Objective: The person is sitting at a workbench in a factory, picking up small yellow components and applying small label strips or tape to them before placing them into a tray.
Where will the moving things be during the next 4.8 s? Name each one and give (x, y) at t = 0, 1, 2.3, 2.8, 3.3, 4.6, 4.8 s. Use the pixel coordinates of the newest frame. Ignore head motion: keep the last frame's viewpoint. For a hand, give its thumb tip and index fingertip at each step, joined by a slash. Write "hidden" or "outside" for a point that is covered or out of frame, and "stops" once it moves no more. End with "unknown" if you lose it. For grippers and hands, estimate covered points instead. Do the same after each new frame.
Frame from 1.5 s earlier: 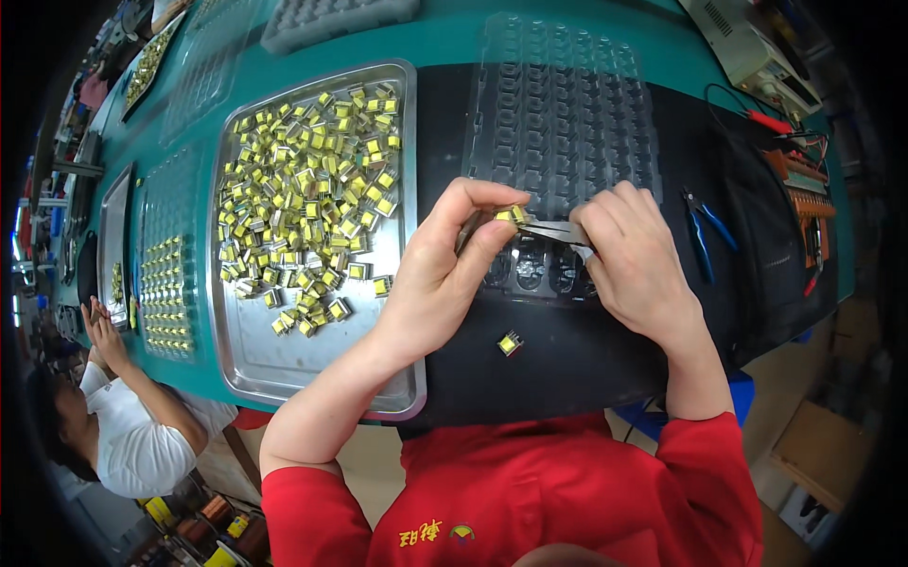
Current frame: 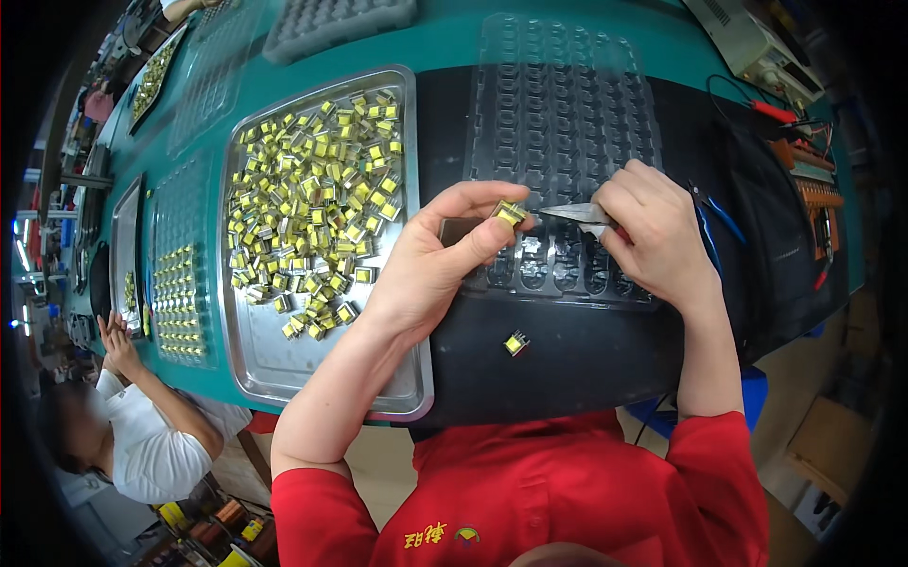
small yellow transformer component: (509, 214) (518, 216) (516, 230) (516, 233) (517, 232) (526, 229) (535, 234)
metal tweezers: (579, 213) (579, 212) (568, 228) (566, 230) (570, 229) (578, 228) (587, 229)
left hand: (510, 222)/(517, 189) (515, 211)/(531, 194) (509, 221)/(538, 218) (505, 221)/(536, 221) (507, 221)/(538, 223) (527, 234)/(540, 212) (534, 239)/(551, 219)

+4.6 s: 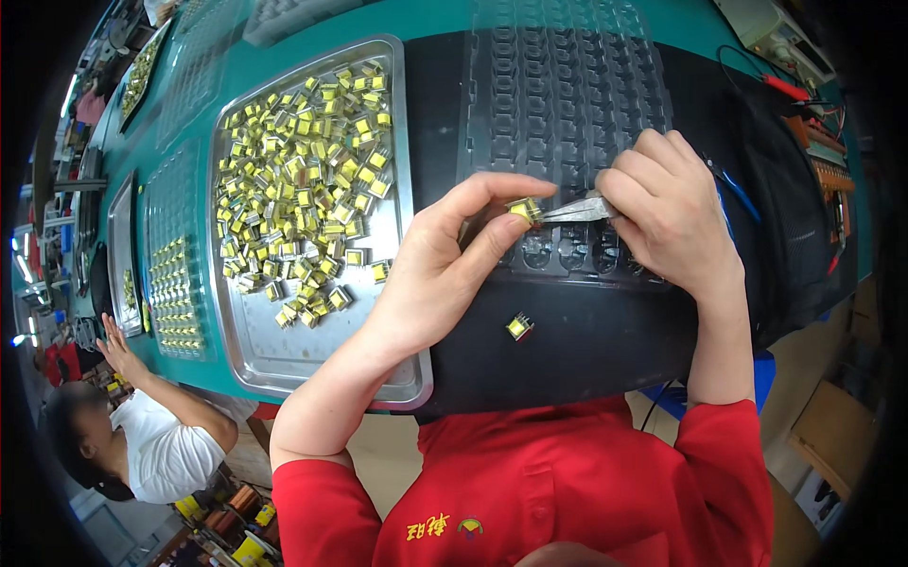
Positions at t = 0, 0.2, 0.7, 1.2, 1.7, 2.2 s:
small yellow transformer component: (524, 213) (535, 218) (581, 235) (642, 260) (649, 283) (671, 353)
metal tweezers: (583, 210) (593, 211) (639, 217) (714, 231) (723, 274) (731, 340)
left hand: (524, 219)/(539, 192) (533, 224)/(552, 200) (509, 224)/(499, 160) (602, 303)/(598, 200) (639, 312)/(641, 246) (645, 389)/(668, 311)
right hand: (622, 207)/(617, 188) (634, 202)/(628, 179) (548, 252)/(530, 187) (648, 281)/(648, 234) (662, 300)/(661, 252) (678, 361)/(687, 315)

